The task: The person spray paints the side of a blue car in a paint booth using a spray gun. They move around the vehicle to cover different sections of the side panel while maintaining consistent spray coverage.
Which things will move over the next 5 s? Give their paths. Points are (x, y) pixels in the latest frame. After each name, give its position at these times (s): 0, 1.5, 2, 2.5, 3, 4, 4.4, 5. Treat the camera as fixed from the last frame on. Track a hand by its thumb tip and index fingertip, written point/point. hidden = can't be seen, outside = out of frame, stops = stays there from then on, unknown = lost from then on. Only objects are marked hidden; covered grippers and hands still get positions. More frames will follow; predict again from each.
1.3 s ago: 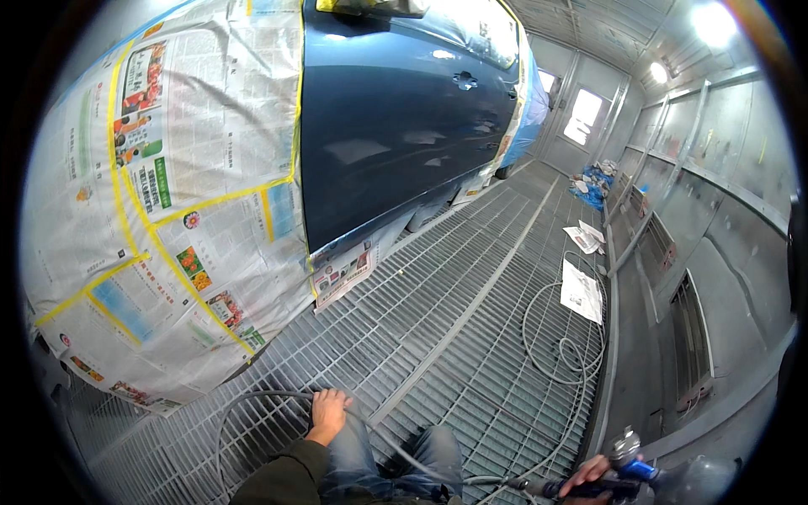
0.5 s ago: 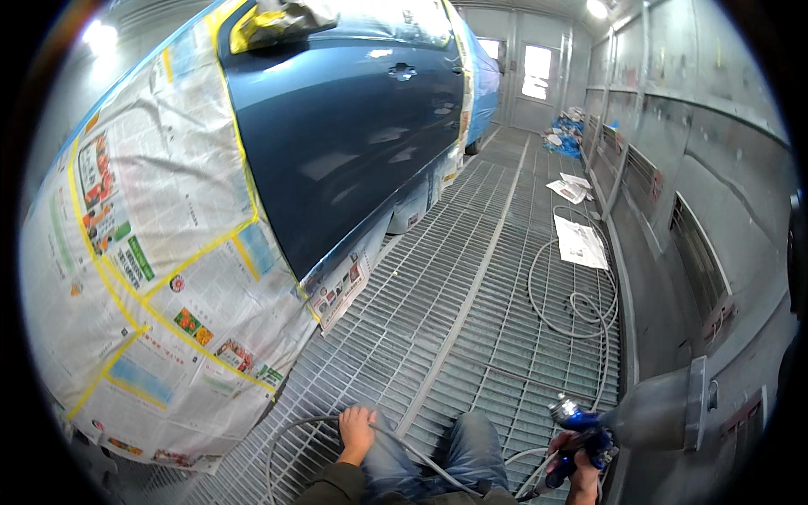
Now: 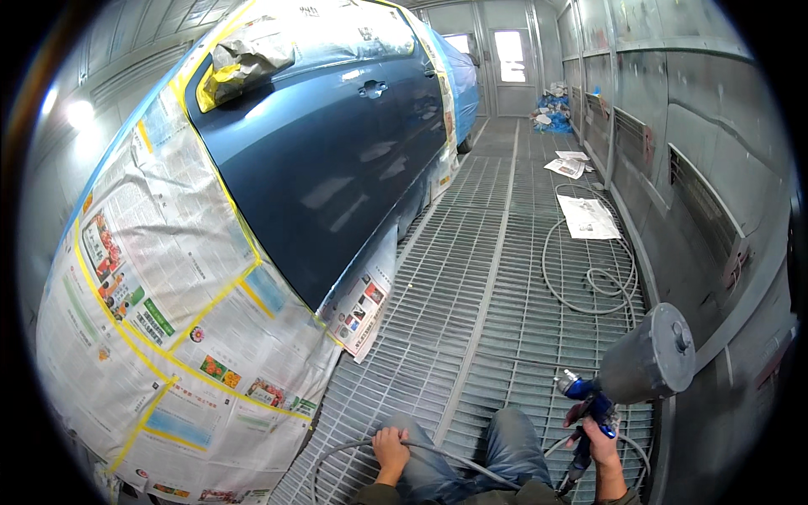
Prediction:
blue spray gun with gray cup: (609, 389) (604, 365) (428, 457) (404, 482) (404, 478) (419, 460) (431, 455) (430, 459)
gray air hose: (436, 451) (344, 478) (309, 474) (328, 470) (324, 463) (316, 465) (316, 472) (305, 478)
left hand: (406, 431)/(399, 437) (295, 464)/(287, 471) (272, 474)/(266, 475) (294, 466)/(292, 461) (287, 463)/(284, 455) (283, 492)/(283, 481) outside/(298, 492) outside/(304, 501)
right hand: (584, 419)/(581, 405) (576, 390)/(572, 371) (411, 460)/(418, 440) (381, 481)/(391, 464) (378, 474)/(389, 464) (393, 459)/(419, 448) (401, 461)/(417, 448) (401, 469)/(413, 455)

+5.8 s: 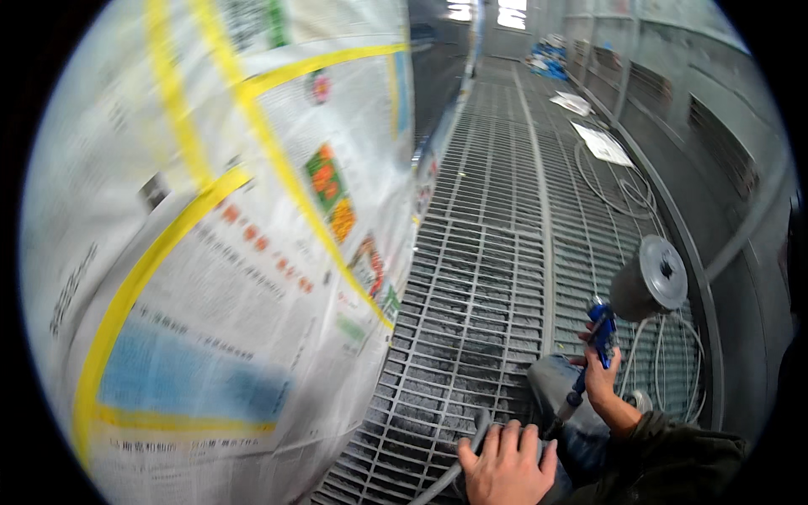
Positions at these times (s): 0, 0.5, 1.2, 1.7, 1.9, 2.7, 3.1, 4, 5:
blue spray gun with gray cup: (619, 313) (603, 289) (593, 305) (596, 313) (594, 314) (597, 315) (616, 318) hidden hidden
gray air hose: (477, 436) (458, 451) (452, 446) (460, 450) (455, 452) (464, 453) (470, 440) (682, 440) (697, 289)
left hand: (555, 446)/(535, 435) (552, 422)/(532, 418) (547, 424)/(528, 417) (554, 432)/(536, 422) (548, 432)/(536, 418) (557, 432)/(541, 420) (556, 418)/(541, 405) (662, 477)/(627, 483) (709, 314)/(688, 329)
right hand: (588, 349)/(606, 319) (579, 341)/(588, 315) (570, 355)/(583, 321) (571, 360)/(585, 328) (568, 362)/(585, 328) (574, 361)/(588, 328) (591, 357)/(607, 329) unknown

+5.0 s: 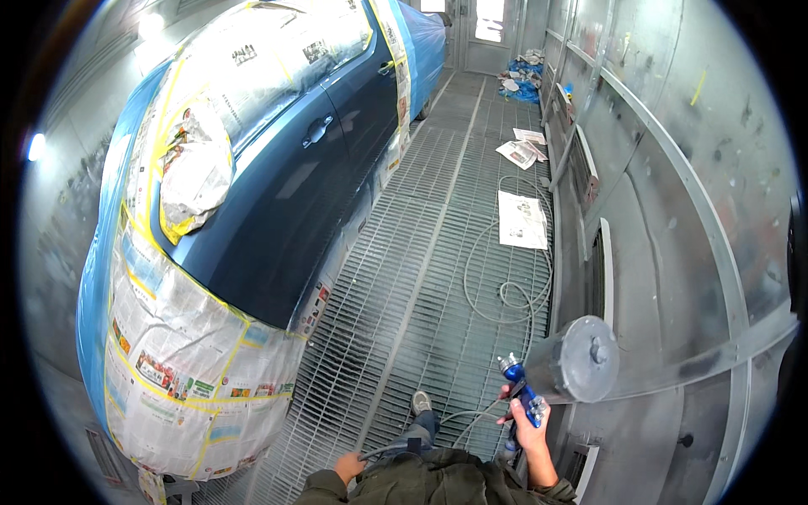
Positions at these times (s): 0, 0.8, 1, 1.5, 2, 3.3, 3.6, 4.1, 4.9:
blue spray gun with gray cup: (540, 375) (505, 242) (502, 227) (501, 217) (496, 219) (546, 82) (538, 74) (518, 57) (484, 47)
gray air hose: (394, 447) (430, 417) (447, 413) (456, 412) (524, 268) (478, 227) (471, 196) (490, 151) (477, 103)
left hand: (370, 464)/(363, 461) (415, 437)/(409, 439) (441, 436)/(436, 442) (456, 435)/(452, 441) (456, 420)/(454, 426) (443, 220)/(439, 221) (445, 195)/(443, 195) (467, 151)/(464, 154) (470, 109)/(468, 112)
right hand: (515, 400)/(509, 388) (497, 268)/(487, 262) (501, 255)/(491, 254) (502, 244)/(491, 240) (497, 244)/(487, 242) (535, 89)/(538, 88) (526, 81)/(529, 80) (509, 62)/(513, 62) (483, 53)/(482, 54)

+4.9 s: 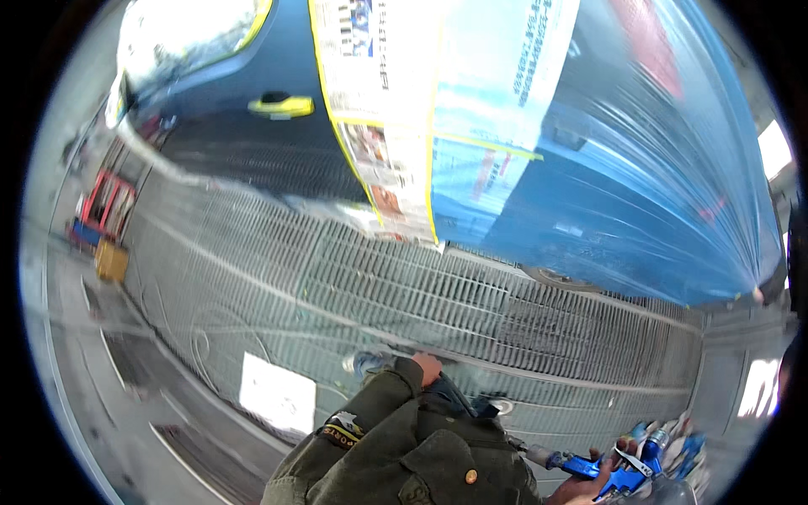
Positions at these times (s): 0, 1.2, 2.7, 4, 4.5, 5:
blue spray gun with gray cup: (631, 472) (622, 332) (622, 373) (583, 447) (473, 470) (350, 374)
gray air hose: (465, 401) (342, 376) (382, 370) (330, 477) (493, 447) (443, 432)
left hand: (438, 379)/(431, 373) (596, 399)/(593, 400) (603, 406)/(598, 406) (618, 401)/(606, 416) (540, 438)/(529, 440) (445, 455)/(447, 461)
right hand: (601, 465)/(607, 455) (617, 349)/(614, 338) (642, 375)/(629, 357) (616, 428)/(595, 424) (519, 437)/(479, 438) (380, 382)/(364, 386)

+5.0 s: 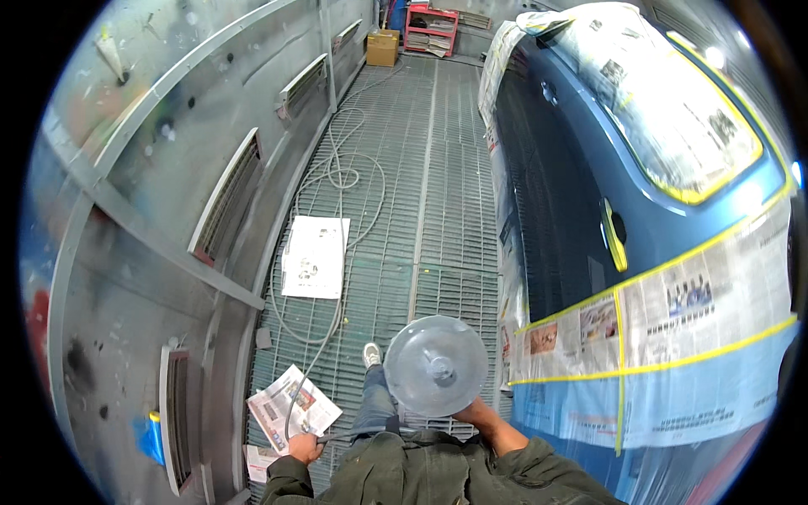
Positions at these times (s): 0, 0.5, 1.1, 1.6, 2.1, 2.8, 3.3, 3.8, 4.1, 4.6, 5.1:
blue spray gun with gray cup: (437, 371) (439, 223) (419, 107) (467, 87) (429, 41) (451, 27) (451, 31) (446, 30) (443, 30) (440, 27) (436, 31)
gray air hose: (347, 437) (373, 306) (384, 151) (392, 79) (395, 62) (415, 42) (417, 67) (400, 34) (399, 29) (393, 32) (393, 37)
left hand: (325, 443)/(315, 445) (338, 277)/(330, 291) (366, 127)/(355, 137) (385, 69)/(374, 73) (387, 46)/(379, 50) (425, 36)/(426, 37) (417, 58)/(418, 58) (434, 34)/(437, 34) (432, 29)/(435, 28) (428, 29)/(430, 27) (424, 33)/(427, 32)
right hand: (436, 398)/(431, 386) (436, 248)/(438, 228) (432, 114)/(434, 101) (447, 99)/(449, 94) (436, 48)/(443, 40) (449, 37)/(461, 31) (437, 35)/(452, 32) (434, 31)/(446, 32) (430, 33)/(440, 33) (427, 32)/(436, 31) (424, 34)/(431, 34)

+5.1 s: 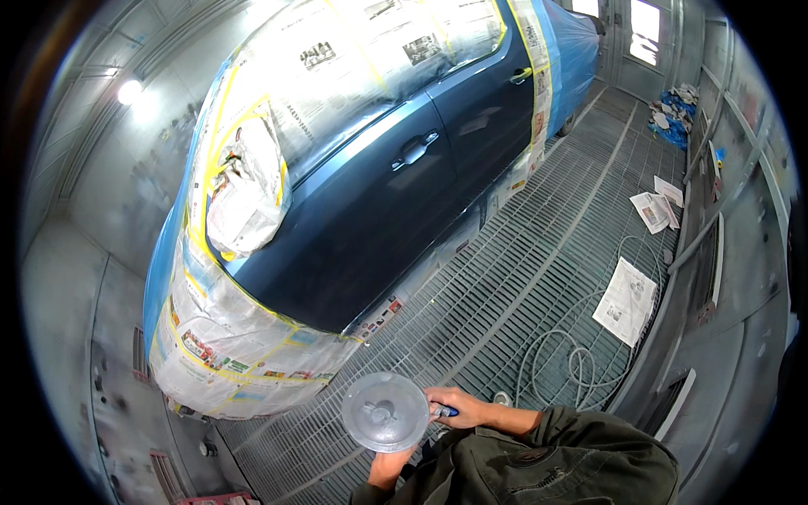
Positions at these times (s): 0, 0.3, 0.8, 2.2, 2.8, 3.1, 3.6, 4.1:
blue spray gun with gray cup: (393, 412) (426, 395) (461, 345) (491, 284) (575, 232) (551, 264) (473, 351) (550, 318)
gray air hose: (574, 364) (567, 362) (522, 370) (466, 405) (460, 442) (446, 420) (450, 443) (468, 444)
left hand: (431, 422)/(432, 408) (446, 414)/(438, 403) (464, 392)/(446, 402) (467, 424)/(454, 413) (424, 494)/(418, 500) (431, 470)/(430, 483) (435, 469)/(428, 471) (448, 476)/(444, 479)
right hand: (431, 419)/(420, 404) (450, 404)/(435, 388) (442, 396)/(447, 388) (464, 317)/(464, 299) (539, 274)/(540, 238) (541, 290)/(537, 261) (479, 389)/(476, 383) (544, 359)/(523, 343)

